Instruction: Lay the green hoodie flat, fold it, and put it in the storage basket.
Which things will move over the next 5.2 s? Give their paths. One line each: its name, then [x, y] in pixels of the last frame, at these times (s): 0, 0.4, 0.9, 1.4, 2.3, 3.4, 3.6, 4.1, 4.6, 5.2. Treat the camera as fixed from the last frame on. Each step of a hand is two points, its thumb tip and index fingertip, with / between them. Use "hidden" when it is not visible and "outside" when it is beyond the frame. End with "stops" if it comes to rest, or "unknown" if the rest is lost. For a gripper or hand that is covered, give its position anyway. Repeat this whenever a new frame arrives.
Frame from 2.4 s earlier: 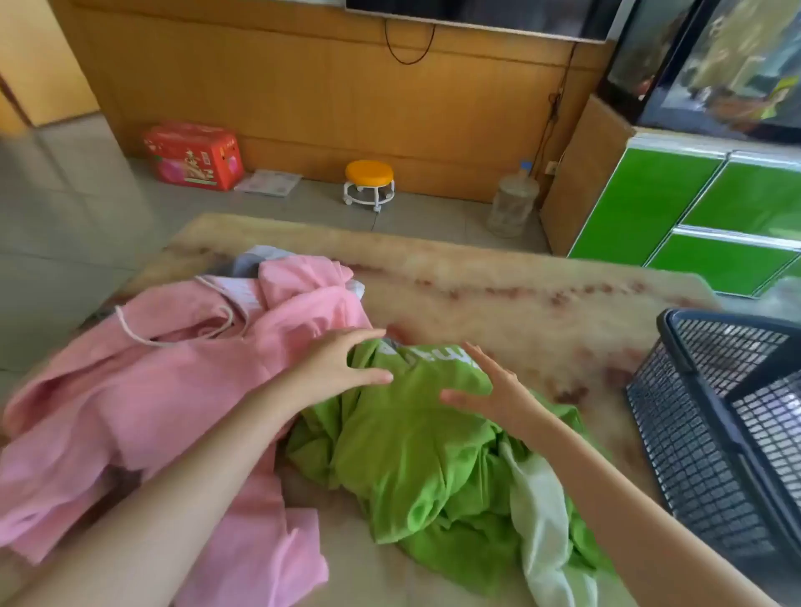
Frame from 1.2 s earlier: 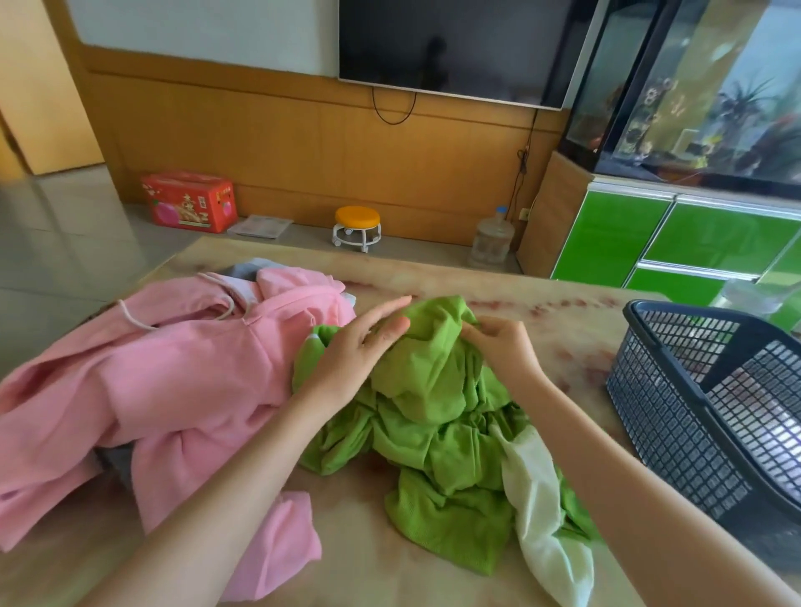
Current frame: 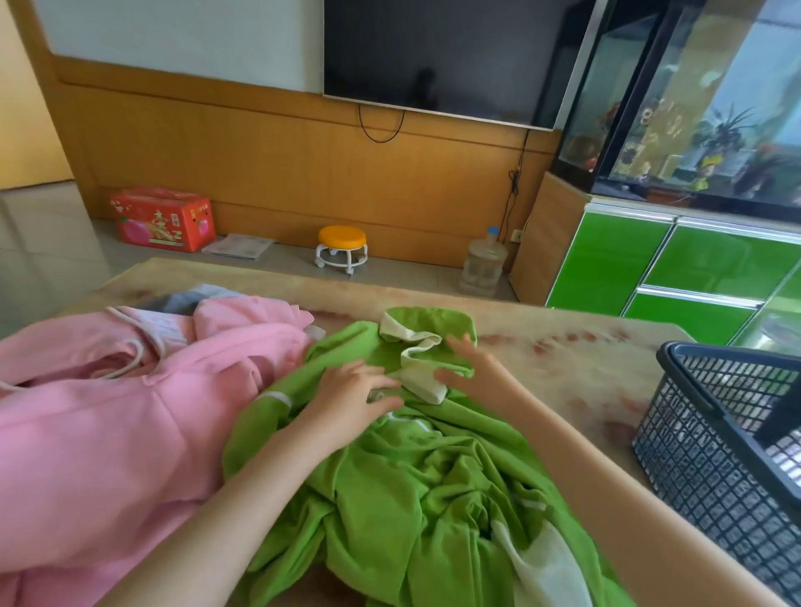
green hoodie: [419, 469] [411, 494] [419, 528] [391, 599] outside outside outside outside outside outside
left hand: [403, 395]/[402, 371] outside/[404, 483] [350, 566]/[356, 535] outside outside outside outside outside outside outside/[415, 600]
right hand: [431, 372]/[446, 333] [448, 574]/[435, 482] outside/[447, 586] outside outside outside outside outside outside outside

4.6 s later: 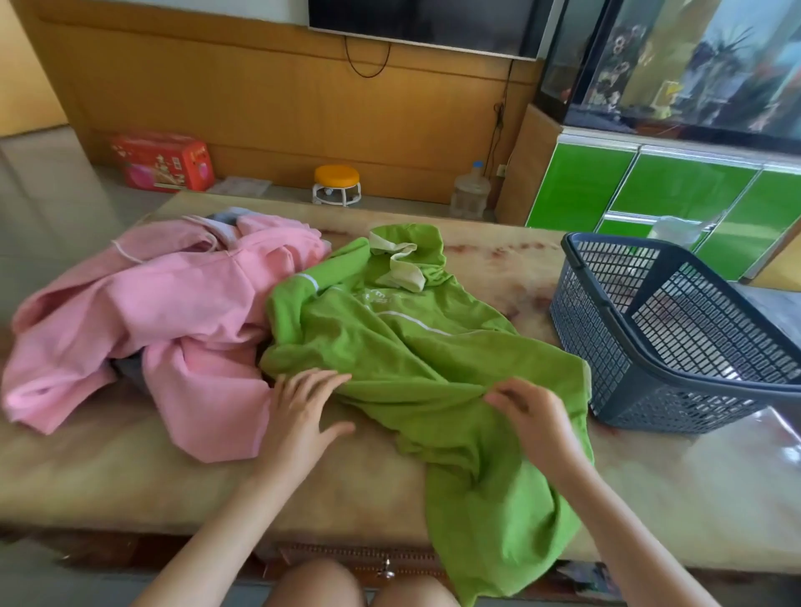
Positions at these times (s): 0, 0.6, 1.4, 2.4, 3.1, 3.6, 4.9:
green hoodie: [425, 382] [430, 376] [430, 374] [436, 375] [436, 375] [422, 386] [391, 411]
left hand: [351, 431]/[346, 379] [392, 417]/[395, 365] [390, 406]/[388, 401] [387, 391]/[384, 389] [377, 385]/[372, 379] [326, 408]/[325, 399] [225, 471]/[228, 475]
right hand: [484, 395]/[484, 395] [424, 440]/[428, 394] [427, 420]/[427, 417] [456, 407]/[442, 408] [454, 408]/[444, 409] [419, 422]/[407, 415] [259, 361]/[244, 334]

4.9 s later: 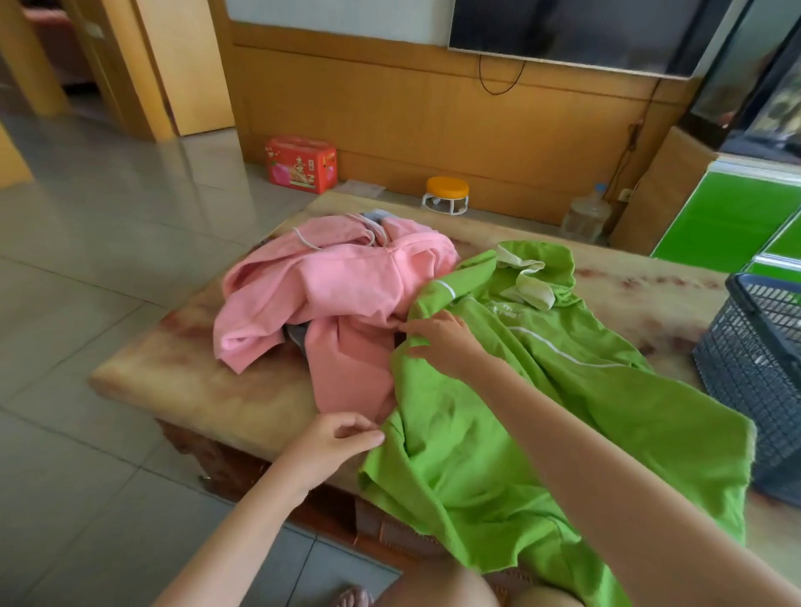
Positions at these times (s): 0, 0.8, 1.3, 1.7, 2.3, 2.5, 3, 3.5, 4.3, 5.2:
green hoodie: [532, 419] [504, 435] [509, 436] [517, 425] [499, 429] [506, 420] [495, 379] [521, 380] [528, 391] [540, 390]
left hand: [382, 436]/[385, 441] [365, 458]/[348, 448] [389, 472]/[379, 452] [396, 440]/[396, 431] [315, 414]/[317, 406] [355, 363]/[360, 357] [428, 321]/[410, 291] [491, 345]/[496, 337] [500, 337]/[507, 336] [505, 305]/[506, 303]
right hand: [407, 348]/[396, 322] [425, 358]/[416, 347] [425, 409]/[406, 384] [449, 331]/[444, 315] [412, 366]/[404, 352] [431, 332]/[424, 315] [442, 297]/[438, 277] [523, 336]/[524, 325] [496, 297]/[494, 284] [578, 309]/[577, 303]

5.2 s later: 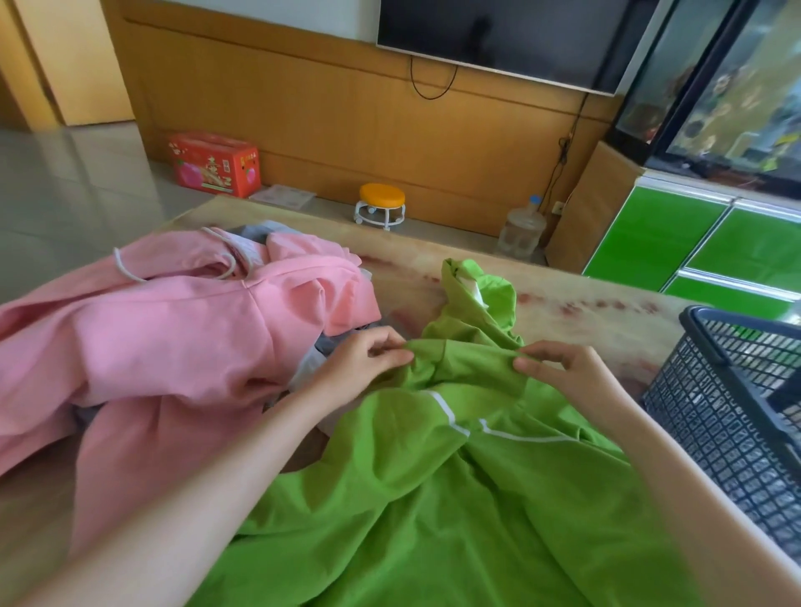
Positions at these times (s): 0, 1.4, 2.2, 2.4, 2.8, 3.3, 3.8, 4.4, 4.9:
green hoodie: [463, 488] [323, 420] [324, 432] [324, 436] [343, 432] [328, 444] [334, 452] [338, 464] [327, 481]
left hand: [416, 359]/[416, 357] [218, 169]/[200, 172] [213, 224]/[236, 224] [205, 251]/[227, 239] [260, 287]/[232, 309] [179, 216]/[184, 214] [130, 301]/[145, 297] [211, 346]/[212, 327] [82, 241]/[122, 224]
right hand: [511, 364]/[510, 355] [345, 223]/[356, 214] [233, 261]/[246, 220] [261, 269]/[271, 259] [312, 298]/[317, 286] [231, 258]/[262, 193] [244, 328]/[262, 291] [223, 374]/[232, 362] [233, 333]/[247, 327]

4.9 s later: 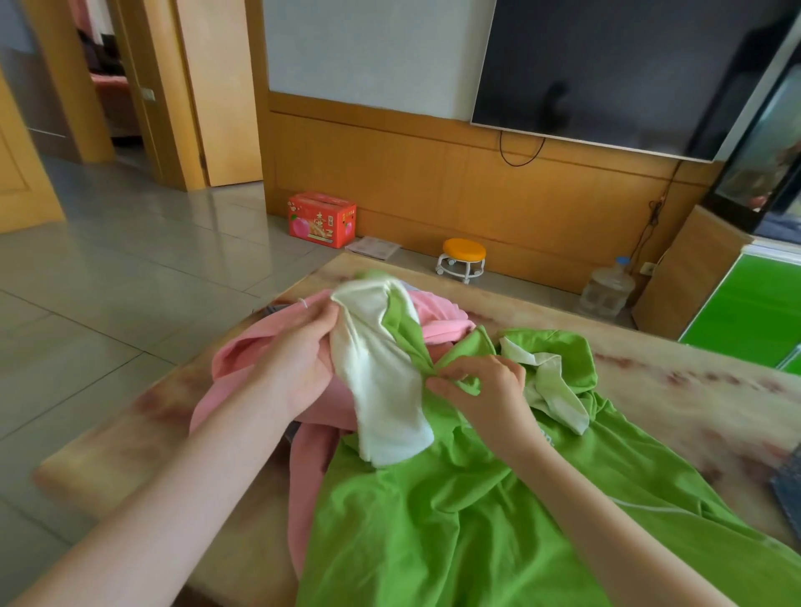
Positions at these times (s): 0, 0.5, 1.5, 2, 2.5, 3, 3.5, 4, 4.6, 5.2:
green hoodie: [501, 501] [485, 503] [465, 469] [436, 444] [419, 439] [434, 432] [443, 441] [441, 450] [444, 447] [436, 440]
left hand: [339, 306]/[361, 295] [287, 364]/[299, 340] [223, 286]/[230, 290] [195, 345]/[204, 335] [144, 324]/[172, 331] [184, 346]/[178, 350] [273, 344]/[271, 313] [253, 347]/[257, 322] [387, 368]/[387, 330] [395, 298]/[421, 285]
right hand: [426, 377]/[433, 373] [385, 380]/[387, 368] [405, 313]/[408, 304] [352, 313]/[350, 316] [326, 305]/[320, 298] [373, 301]/[383, 282] [407, 285]/[409, 275] [399, 320]/[391, 296] [461, 351]/[453, 333] [501, 343]/[485, 324]

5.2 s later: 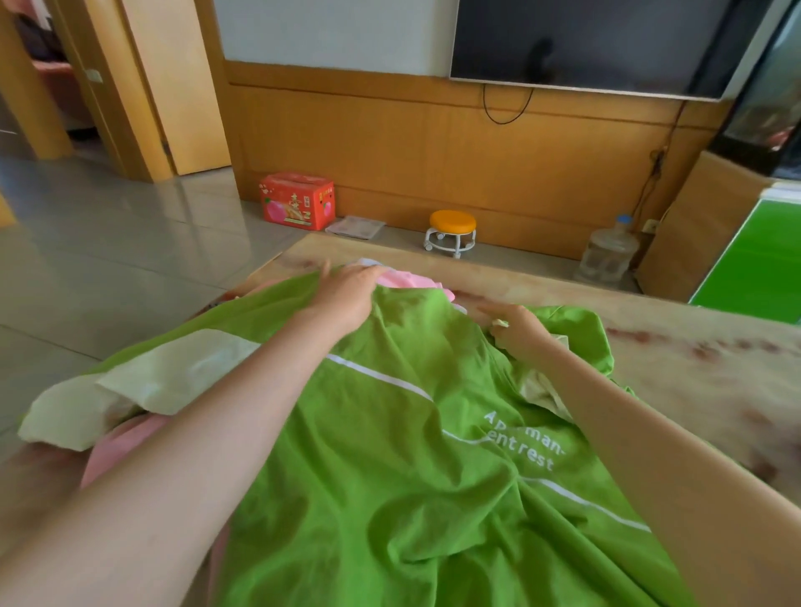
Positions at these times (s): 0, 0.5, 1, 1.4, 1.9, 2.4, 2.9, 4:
green hoodie: [419, 457] [401, 446] [435, 471] [474, 475] [499, 475] [510, 472] [509, 475] [492, 469]
left hand: [354, 284]/[389, 264] [339, 256]/[337, 241] [441, 312]/[448, 290] [477, 340]/[462, 300] [463, 300]/[465, 288] [491, 309]/[479, 292] [512, 331]/[492, 299] [540, 508]/[523, 412]
right hand: [495, 327]/[473, 305] [484, 277]/[478, 276] [550, 342]/[567, 326] [597, 406]/[620, 401] [641, 357]/[657, 365] [686, 387]/[716, 395] [656, 379]/[656, 359] [562, 374]/[587, 359]

